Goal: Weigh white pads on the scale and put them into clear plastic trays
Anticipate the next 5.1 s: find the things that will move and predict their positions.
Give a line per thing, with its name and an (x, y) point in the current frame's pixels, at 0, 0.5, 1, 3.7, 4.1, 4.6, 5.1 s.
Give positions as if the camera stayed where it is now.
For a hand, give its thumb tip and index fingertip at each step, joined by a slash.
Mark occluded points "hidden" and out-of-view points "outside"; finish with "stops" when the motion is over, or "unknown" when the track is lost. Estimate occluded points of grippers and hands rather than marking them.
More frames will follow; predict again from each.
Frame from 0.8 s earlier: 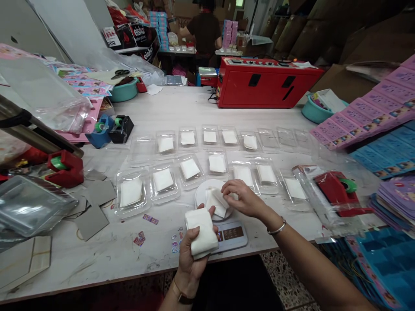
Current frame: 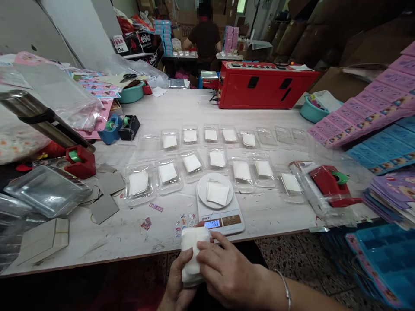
thick stack of white pads: (195, 255) (177, 262) (213, 215) (206, 190) (216, 218) (215, 238) (216, 232)
thin bundle of white pads: (217, 194) (217, 194) (215, 189) (266, 137) stops
left hand: (193, 250)/(201, 231) (172, 263)/(184, 229) (210, 216)/(219, 193) (208, 181)/(210, 173) (212, 204)/(213, 194) (205, 213)/(216, 208) (209, 209)/(217, 202)
right hand: (206, 276)/(200, 273) (219, 255)/(214, 249) (218, 187)/(219, 182) (272, 128)/(268, 131) (221, 240)/(215, 223) (223, 235)/(217, 237) (222, 231)/(226, 238)

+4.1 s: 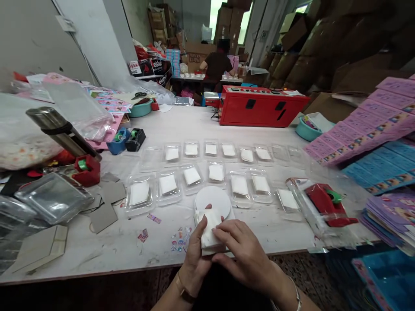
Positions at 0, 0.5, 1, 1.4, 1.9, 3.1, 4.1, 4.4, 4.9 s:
thick stack of white pads: (211, 232) (209, 252) (211, 246) (211, 243) (208, 240) (199, 244) (204, 226) (172, 233) (151, 260)
thin bundle of white pads: hidden (210, 236) (211, 232) (211, 227) (207, 223) (217, 216) (214, 202) stops
left hand: (208, 217)/(210, 207) (201, 226)/(212, 222) (205, 222)/(214, 216) (201, 219)/(214, 214) (197, 220)/(211, 212) (197, 237)/(209, 221) (202, 223)/(213, 205) (166, 234)/(185, 202) (147, 267)/(163, 222)
right hand: (215, 254)/(210, 236) (218, 250)/(211, 252) (216, 245)/(220, 253) (218, 236)/(222, 244) (214, 228)/(220, 236) (222, 209)/(227, 216) (215, 191)/(211, 188) (240, 187)/(236, 183) (270, 228)/(269, 232)

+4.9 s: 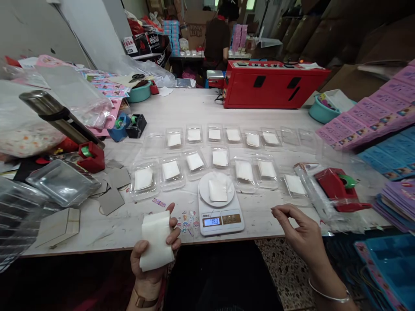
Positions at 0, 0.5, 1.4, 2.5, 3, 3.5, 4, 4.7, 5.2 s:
thick stack of white pads: (156, 240) (167, 237) (220, 235) (219, 238) (218, 227) (220, 229) (222, 241) (222, 238) (221, 236)
left hand: (152, 246)/(167, 206) (161, 240)/(181, 205) (221, 218)/(228, 218) (208, 221)/(224, 219) (206, 213)/(219, 207) (208, 221)/(218, 203) (228, 243)/(228, 212) (224, 240)/(223, 210) (224, 237)/(223, 210)
right hand: (275, 213)/(274, 216) (271, 205)/(268, 204) (225, 258)/(225, 257) (225, 229)/(221, 222) (223, 249)/(215, 231) (228, 247)/(224, 226) (227, 222)/(224, 224) (229, 225)/(222, 226) (229, 226)/(221, 225)

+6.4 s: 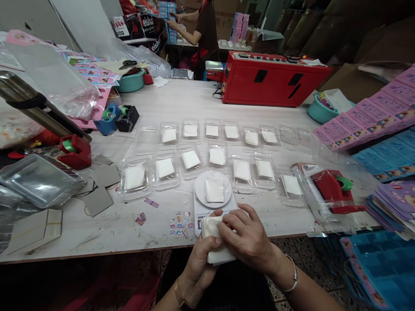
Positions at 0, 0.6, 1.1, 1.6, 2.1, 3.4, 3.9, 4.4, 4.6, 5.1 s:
thick stack of white pads: (219, 239) (219, 242) (216, 240) (204, 229) (176, 223) (195, 204) (198, 201) (131, 240) (129, 244) (138, 241)
single white pad: hidden (219, 239) (219, 238) (216, 198) (215, 189) (216, 188) hidden hidden hidden hidden
left hand: (222, 242)/(219, 210) (224, 244)/(220, 212) (217, 237)/(219, 213) (203, 224)/(209, 207) (171, 225)/(181, 201) (194, 202)/(204, 186) (198, 199)/(205, 184) (123, 252)/(145, 205) (121, 257)/(143, 207) (132, 250)/(151, 206)
right hand: (225, 230)/(219, 231) (221, 225)/(221, 231) (223, 222)/(226, 228) (215, 192)/(221, 195) (214, 187)/(220, 189) (214, 178)/(217, 181) (224, 173)/(224, 169) (274, 208)/(274, 210) (277, 209)/(277, 213) (272, 205)/(272, 208)

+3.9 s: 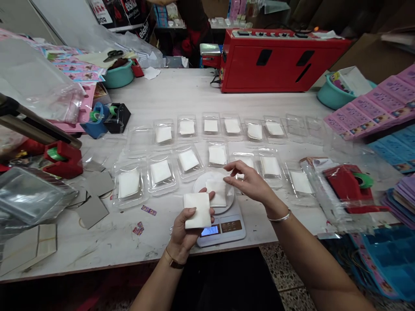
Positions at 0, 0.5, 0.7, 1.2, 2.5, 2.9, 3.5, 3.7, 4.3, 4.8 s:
thick stack of white pads: (197, 211) (122, 265) (122, 267) (131, 264) (200, 209) (201, 209) (201, 209) (201, 209) (193, 217) (198, 214)
left hand: (197, 210)/(204, 189) (110, 285)/(138, 219) (110, 288)/(137, 220) (122, 280)/(146, 218) (198, 210)/(209, 189) (199, 210)/(209, 189) (199, 210)/(209, 189) (200, 209)/(209, 189) (189, 221)/(203, 193) (196, 215)/(206, 192)
right hand: (225, 177)/(225, 172) (283, 215)/(282, 217) (287, 217)/(287, 220) (281, 212)/(280, 214) (221, 170)/(227, 175) (223, 172)/(225, 176) (224, 172)/(225, 175) (228, 166)/(230, 169) (221, 186)/(223, 189) (219, 184)/(224, 181)

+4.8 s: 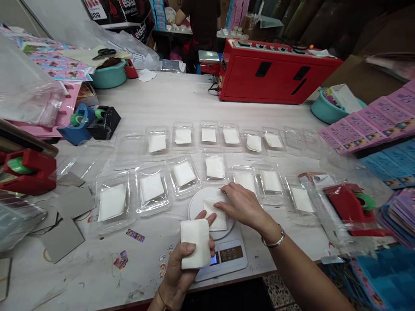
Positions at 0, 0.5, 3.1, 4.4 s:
thick stack of white pads: (195, 244) (196, 242) hidden (228, 297)
thin bundle of white pads: (216, 215) (217, 216) (127, 149) (127, 149)
right hand: (217, 203)/(223, 199) (215, 207)/(220, 209) (169, 125)/(173, 133) (238, 304)/outside

